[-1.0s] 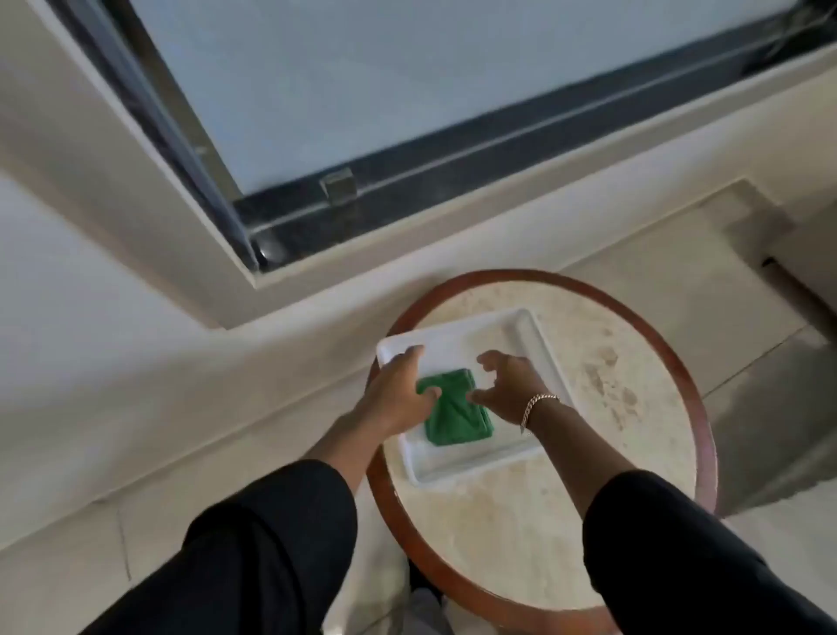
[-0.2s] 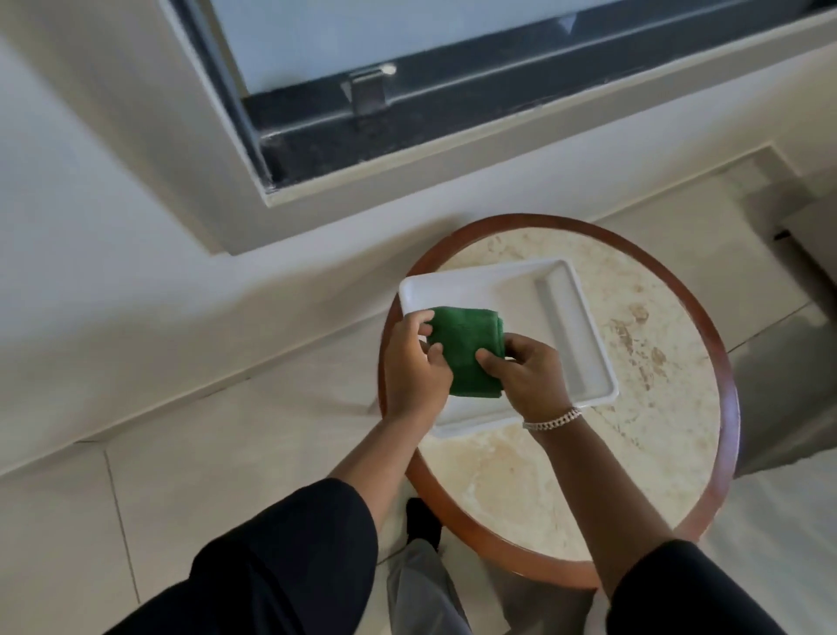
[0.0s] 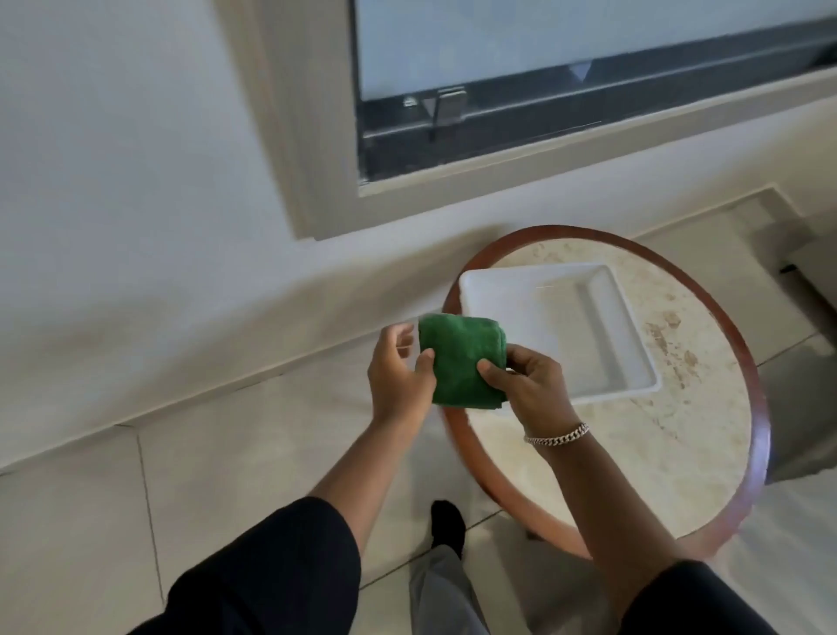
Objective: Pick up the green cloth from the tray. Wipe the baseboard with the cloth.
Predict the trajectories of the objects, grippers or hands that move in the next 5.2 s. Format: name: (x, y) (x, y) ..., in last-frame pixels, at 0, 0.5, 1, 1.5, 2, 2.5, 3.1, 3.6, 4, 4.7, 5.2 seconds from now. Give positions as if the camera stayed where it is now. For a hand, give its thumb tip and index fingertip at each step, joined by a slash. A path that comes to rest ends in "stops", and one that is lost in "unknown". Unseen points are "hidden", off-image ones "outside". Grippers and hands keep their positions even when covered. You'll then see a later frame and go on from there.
green cloth: (462, 360) (275, 452) (262, 419) (265, 408) (263, 397) (288, 391) (285, 393) (298, 388) (236, 411) stops
left hand: (426, 350)/(415, 329) (261, 455)/(257, 434) (237, 437)/(227, 420) (229, 435)/(208, 414) (230, 434)/(207, 412) (229, 434)/(207, 412) (229, 434)/(206, 413) (210, 444)/(187, 422) stops
right hand: (481, 369)/(479, 358) (290, 448)/(287, 445) (274, 410)/(273, 414) (257, 412)/(261, 396) (252, 404)/(260, 389) (276, 391)/(283, 379) (274, 393)/(279, 383) (288, 387)/(294, 375) (225, 418)/(224, 404) (234, 413)/(230, 402) (230, 414)/(232, 403)

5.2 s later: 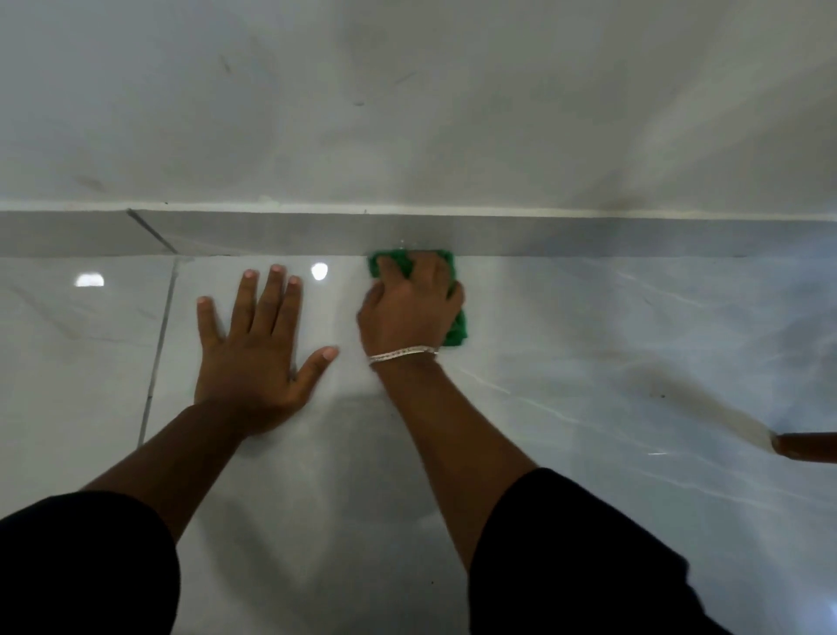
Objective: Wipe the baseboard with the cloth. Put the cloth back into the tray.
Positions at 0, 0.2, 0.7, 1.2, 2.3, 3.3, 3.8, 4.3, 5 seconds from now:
green cloth: (417, 291) (448, 284) (417, 288) (422, 291) (389, 288) (522, 290) (369, 304) hidden hidden
left hand: (328, 348)/(291, 278) (327, 348)/(291, 278) (327, 349)/(292, 281) (329, 350)/(292, 282) (328, 349)/(290, 281) (323, 346)/(290, 283) (316, 311)/(292, 273) unknown
right hand: (383, 298)/(392, 275) (433, 294)/(427, 271) (386, 296)/(380, 274) (388, 290)/(388, 270) (359, 287)/(357, 264) (500, 278)/(503, 268) (364, 279)/(356, 265) unknown

